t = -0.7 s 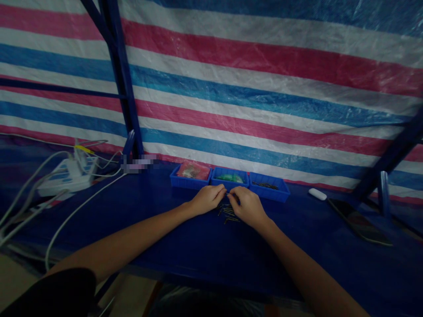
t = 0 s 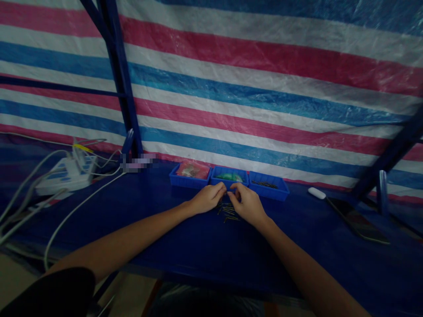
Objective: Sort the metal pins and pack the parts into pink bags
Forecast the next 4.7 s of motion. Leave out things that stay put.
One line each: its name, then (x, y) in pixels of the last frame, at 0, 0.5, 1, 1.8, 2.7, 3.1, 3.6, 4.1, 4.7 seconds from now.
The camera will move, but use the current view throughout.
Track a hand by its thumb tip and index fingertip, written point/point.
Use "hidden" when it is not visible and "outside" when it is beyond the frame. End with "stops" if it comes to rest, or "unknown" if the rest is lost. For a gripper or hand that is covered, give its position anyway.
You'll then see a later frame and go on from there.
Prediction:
thin metal pin: (227, 190) (259, 171) hidden hidden hidden hidden hidden hidden hidden
thin metal pin: hidden hidden (219, 201) (227, 193) (226, 193) (226, 192) (264, 173) hidden hidden
left hand: (226, 190)/(225, 196) (221, 201)/(219, 200) (215, 201)/(217, 202) (224, 195)/(224, 196) (223, 190)/(221, 197) (223, 191)/(222, 195) (219, 202)/(218, 200) (221, 193)/(220, 197) (223, 191)/(220, 199)
right hand: (231, 193)/(230, 192) (255, 176)/(256, 177) (228, 200)/(226, 193) (231, 195)/(230, 197) (229, 195)/(228, 196) (229, 195)/(229, 196) (265, 175)/(267, 173) (224, 201)/(223, 197) (229, 195)/(229, 198)

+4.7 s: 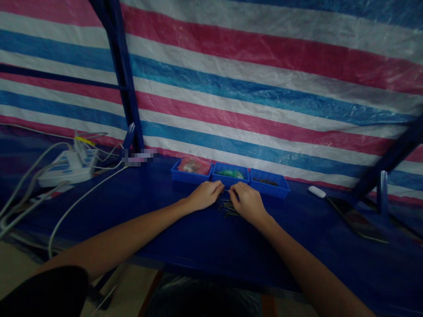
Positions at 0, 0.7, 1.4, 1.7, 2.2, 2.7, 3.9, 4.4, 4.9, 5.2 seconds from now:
left hand: (224, 187)/(221, 195) (225, 187)/(220, 196) (224, 186)/(222, 192) (225, 188)/(226, 187) (225, 188)/(224, 193) (223, 187)/(222, 193) (224, 186)/(224, 191) (224, 187)/(223, 192) (225, 187)/(224, 192) (224, 187)/(225, 188)

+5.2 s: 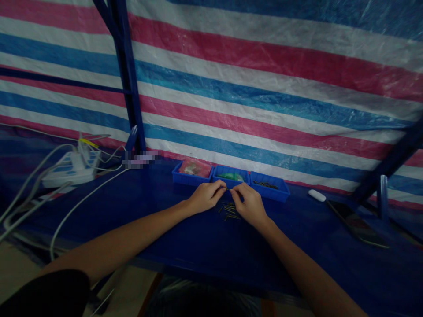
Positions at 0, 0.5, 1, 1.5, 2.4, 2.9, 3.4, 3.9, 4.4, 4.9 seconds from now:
thin metal pin: hidden hidden (224, 202) (228, 196) (228, 192) stops
left hand: (225, 189)/(226, 191) (226, 192)/(225, 193) (219, 205)/(218, 205) (225, 197)/(225, 198) (226, 193)/(225, 198) (225, 191)/(223, 195) (225, 190)/(225, 194) (225, 192)/(226, 194) (225, 191)/(226, 191) (225, 190)/(226, 190)
right hand: (232, 191)/(231, 195) (240, 185)/(238, 188) (249, 185)/(249, 185) (232, 198)/(230, 198) (231, 195)/(230, 195) stops

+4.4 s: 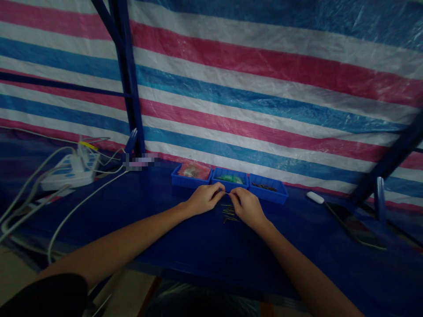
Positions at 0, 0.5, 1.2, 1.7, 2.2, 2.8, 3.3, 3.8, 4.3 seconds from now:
left hand: (224, 193)/(225, 193) (223, 192)/(225, 192) (223, 192)/(225, 191) (223, 193)/(225, 191) (224, 191)/(223, 197) (225, 205)/(227, 204) (225, 196)/(226, 199) stops
right hand: (230, 195)/(229, 197) (230, 194)/(229, 197) (231, 194)/(230, 198) (230, 194)/(229, 197) (233, 192)/(231, 195) (248, 185)/(247, 187) (230, 201)/(229, 199) (232, 195)/(231, 198) (233, 197)/(231, 197)

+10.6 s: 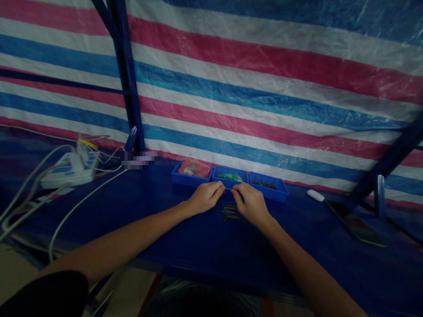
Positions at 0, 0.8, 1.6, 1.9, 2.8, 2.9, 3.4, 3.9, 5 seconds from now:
small pile of metal pins: (230, 212) (232, 211) (228, 208) (226, 208) stops
left hand: (225, 189)/(223, 195) (230, 212)/(236, 214) (227, 204)/(227, 204) (228, 202)/(231, 202) (228, 194)/(226, 195) (227, 192)/(225, 193) (226, 192)/(229, 192) (227, 192)/(227, 194) (226, 193)/(227, 191)
right hand: (236, 189)/(233, 192) (231, 200)/(227, 200) (231, 205)/(231, 203) (242, 194)/(241, 192) (237, 192)/(236, 190) (225, 201)/(226, 199) (232, 195)/(231, 198) stops

